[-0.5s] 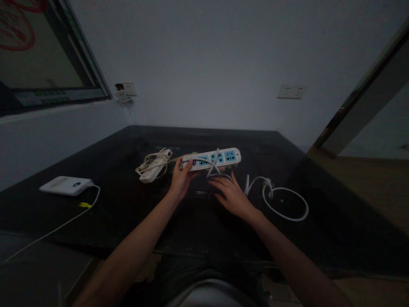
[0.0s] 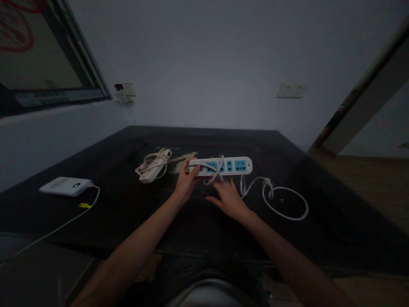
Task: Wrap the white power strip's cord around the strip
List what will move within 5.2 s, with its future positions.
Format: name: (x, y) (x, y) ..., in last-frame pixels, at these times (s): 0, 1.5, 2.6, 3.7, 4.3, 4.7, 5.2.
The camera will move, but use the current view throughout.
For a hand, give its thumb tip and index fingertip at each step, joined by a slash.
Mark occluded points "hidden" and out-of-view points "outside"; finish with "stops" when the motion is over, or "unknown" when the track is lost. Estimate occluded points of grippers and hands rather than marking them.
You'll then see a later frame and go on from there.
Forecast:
white power strip with blue sockets and cord: (220, 166) (207, 163) (214, 167) (216, 196) (226, 176) (224, 175) (223, 180)
left hand: (200, 167)/(195, 162) (193, 162)/(186, 157) (195, 162)/(192, 161) (201, 165)/(205, 168) (214, 179)/(217, 172) (223, 188)/(224, 177) (222, 187)/(222, 178)
right hand: (207, 198)/(206, 182) (213, 208)/(209, 212) (234, 171)/(229, 179) (219, 191)/(217, 190) (227, 176)/(225, 173) (225, 177)/(225, 173) (233, 177)/(226, 169)

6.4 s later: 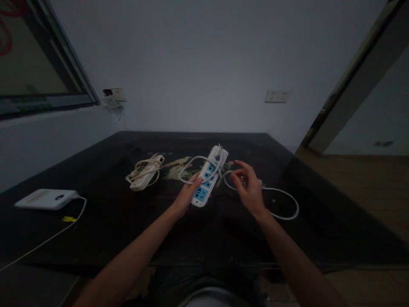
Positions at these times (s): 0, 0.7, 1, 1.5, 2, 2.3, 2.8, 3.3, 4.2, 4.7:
white power strip with blue sockets and cord: (210, 176) (182, 190) (171, 203) (170, 206) (174, 208) (178, 208) (173, 210) (174, 212) (180, 213) (173, 208)
left hand: (205, 178)/(207, 172) (170, 198)/(176, 184) (159, 210)/(166, 197) (159, 213)/(164, 199) (164, 214)/(170, 199) (167, 214)/(175, 201) (162, 216)/(169, 201) (165, 217)/(171, 205) (168, 219)/(171, 206) (162, 214)/(168, 202)
right hand: (234, 174)/(234, 161) (266, 190)/(266, 192) (266, 194)/(262, 190) (264, 182)/(264, 183) (260, 141)/(257, 143) (238, 151)/(235, 154) (222, 181)/(216, 182) (201, 220)/(193, 208) (252, 189)/(253, 189) (247, 158)/(252, 149)

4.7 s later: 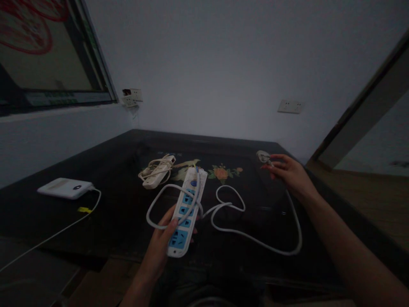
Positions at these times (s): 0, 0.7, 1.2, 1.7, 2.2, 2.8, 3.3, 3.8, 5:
white power strip with blue sockets and cord: (188, 210) (188, 211) (221, 222) (246, 241) (235, 240) (239, 246) (222, 229) (215, 221) (152, 206)
left hand: (180, 215)/(182, 204) (182, 216)/(185, 207) (199, 231)/(219, 223) (218, 243)/(239, 234) (203, 240)/(227, 237) (206, 248)/(225, 241) (202, 231)/(218, 225) (198, 221)/(217, 230) (140, 217)/(153, 210)
right hand: (266, 167)/(269, 159) (240, 189)/(238, 189) (224, 195)/(220, 194) (202, 198)/(202, 181) (215, 199)/(209, 195) (231, 194)/(223, 199) (238, 176)/(239, 181) (278, 168)/(278, 175) unknown

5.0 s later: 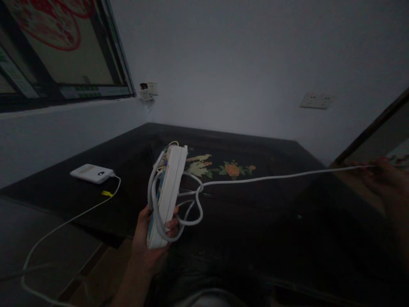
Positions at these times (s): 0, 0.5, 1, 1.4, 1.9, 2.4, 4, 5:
white power strip with blue sockets and cord: (166, 196) (157, 193) (211, 166) (225, 146) (214, 145) (218, 182) (217, 196) (249, 233)
left hand: (155, 205)/(167, 200) (151, 200)/(163, 197) (197, 170)/(212, 174) (213, 155)/(228, 152) (201, 153)/(219, 152) (204, 184)/(214, 185) (205, 203)/(219, 200) (218, 248)/(228, 222)

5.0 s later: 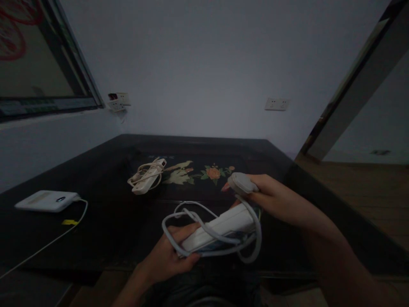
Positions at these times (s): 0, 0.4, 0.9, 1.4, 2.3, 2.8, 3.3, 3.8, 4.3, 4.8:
white power strip with blue sockets and cord: (220, 232) (226, 238) (212, 206) (181, 188) (165, 187) (190, 196) (197, 200) (201, 203) (219, 219) (226, 231)
left hand: (196, 255)/(203, 226) (203, 258)/(212, 231) (191, 220)/(196, 205) (166, 194)/(181, 194) (155, 203)/(166, 194) (186, 216)/(179, 200) (198, 227)/(187, 211) (199, 231)/(190, 215) (211, 247)/(202, 223) (211, 260)/(204, 235)
right hand: (240, 192)/(225, 198) (225, 194)/(219, 201) (256, 173)/(248, 171) (259, 211)/(253, 198) (242, 237)/(236, 217) (224, 209)/(217, 204) (224, 204)/(217, 205) (226, 212)/(225, 211) (231, 216)/(239, 211) (234, 227)/(238, 214)

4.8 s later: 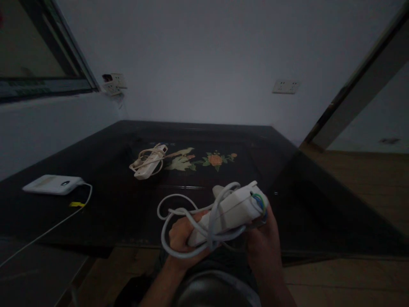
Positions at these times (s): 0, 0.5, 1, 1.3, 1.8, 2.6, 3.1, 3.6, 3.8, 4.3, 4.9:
white power strip with blue sockets and cord: (228, 213) (198, 196) (200, 200) (190, 203) (195, 200) (181, 194) (192, 200) (166, 195) (158, 192) (168, 193) (179, 201)
left hand: (212, 239)/(206, 217) (195, 214)/(193, 202) (189, 210)/(202, 212) (175, 213)/(187, 213) (187, 211)/(191, 206) (175, 203)/(174, 196) (188, 212)/(183, 202) (161, 205)/(164, 199) (157, 200)/(157, 197) (162, 203)/(170, 196) (169, 222)/(185, 224)
right hand: (236, 210)/(240, 198) (241, 199)/(236, 190) (224, 202)/(219, 191) (240, 198)/(235, 188) (299, 215)/(290, 206) (278, 212)/(268, 207) (243, 198)/(235, 188) (220, 186)/(221, 192) (228, 184)/(230, 190) (238, 169)/(239, 175) (243, 155)/(242, 159)

